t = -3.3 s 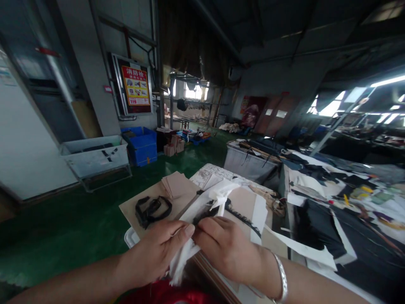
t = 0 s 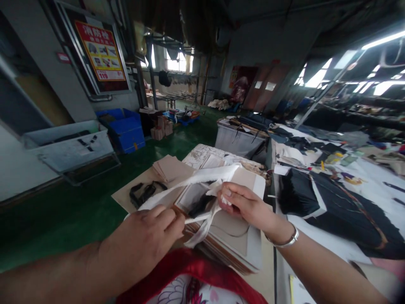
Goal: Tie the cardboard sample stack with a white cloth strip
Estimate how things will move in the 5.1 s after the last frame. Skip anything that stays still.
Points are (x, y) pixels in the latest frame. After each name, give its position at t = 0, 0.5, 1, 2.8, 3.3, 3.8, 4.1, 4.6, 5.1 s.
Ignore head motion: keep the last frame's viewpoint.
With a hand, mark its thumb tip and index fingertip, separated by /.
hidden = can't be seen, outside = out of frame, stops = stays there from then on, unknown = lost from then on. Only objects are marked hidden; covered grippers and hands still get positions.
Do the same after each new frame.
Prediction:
white cloth strip: (206, 214) (222, 191) (217, 182) (201, 192) (190, 242) (218, 234) (217, 225) (218, 223) (228, 201)
left hand: (169, 227)/(181, 224) (215, 210)/(195, 229) (214, 210)/(202, 216) (187, 178)/(179, 200) (239, 203)/(210, 229) (207, 206)/(207, 207) (205, 214)/(201, 220) (210, 217)/(204, 220) (214, 213)/(206, 218)
right hand: (223, 189)/(230, 204) (222, 213)/(237, 221) (224, 195)/(236, 202) (204, 207)/(213, 222) (201, 221)/(203, 227) unknown

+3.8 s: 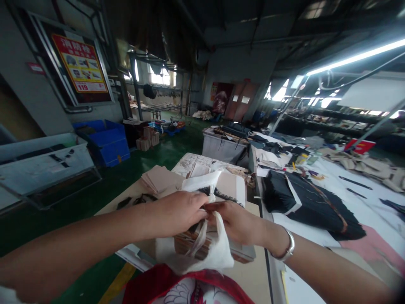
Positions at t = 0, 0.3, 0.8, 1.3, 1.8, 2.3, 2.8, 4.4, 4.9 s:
white cloth strip: (215, 236) (214, 228) (215, 226) (220, 205) (212, 202) (213, 208) (210, 210) hidden (213, 225)
left hand: (204, 212)/(203, 214) (203, 219)/(199, 226) (207, 222)/(201, 226) (210, 218)/(203, 224) (206, 202)/(207, 213) (204, 206)/(207, 216) (201, 205)/(198, 209) unknown

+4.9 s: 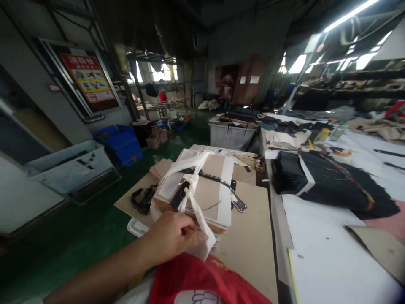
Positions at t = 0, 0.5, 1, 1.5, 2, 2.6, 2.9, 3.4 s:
white cloth strip: (192, 196) (184, 209) (174, 214) (171, 218) (169, 217) (186, 197) stops
purple thread snips: hidden hidden (184, 255) (169, 264) (173, 258) (209, 233) (218, 233) (307, 207)
left hand: (202, 235)/(194, 238) (178, 234)/(180, 233) (154, 248)/(153, 246) (152, 270)/(156, 267) (158, 256)/(161, 257) (195, 233)/(192, 236) (203, 231)/(202, 238) (196, 234)/(184, 237)

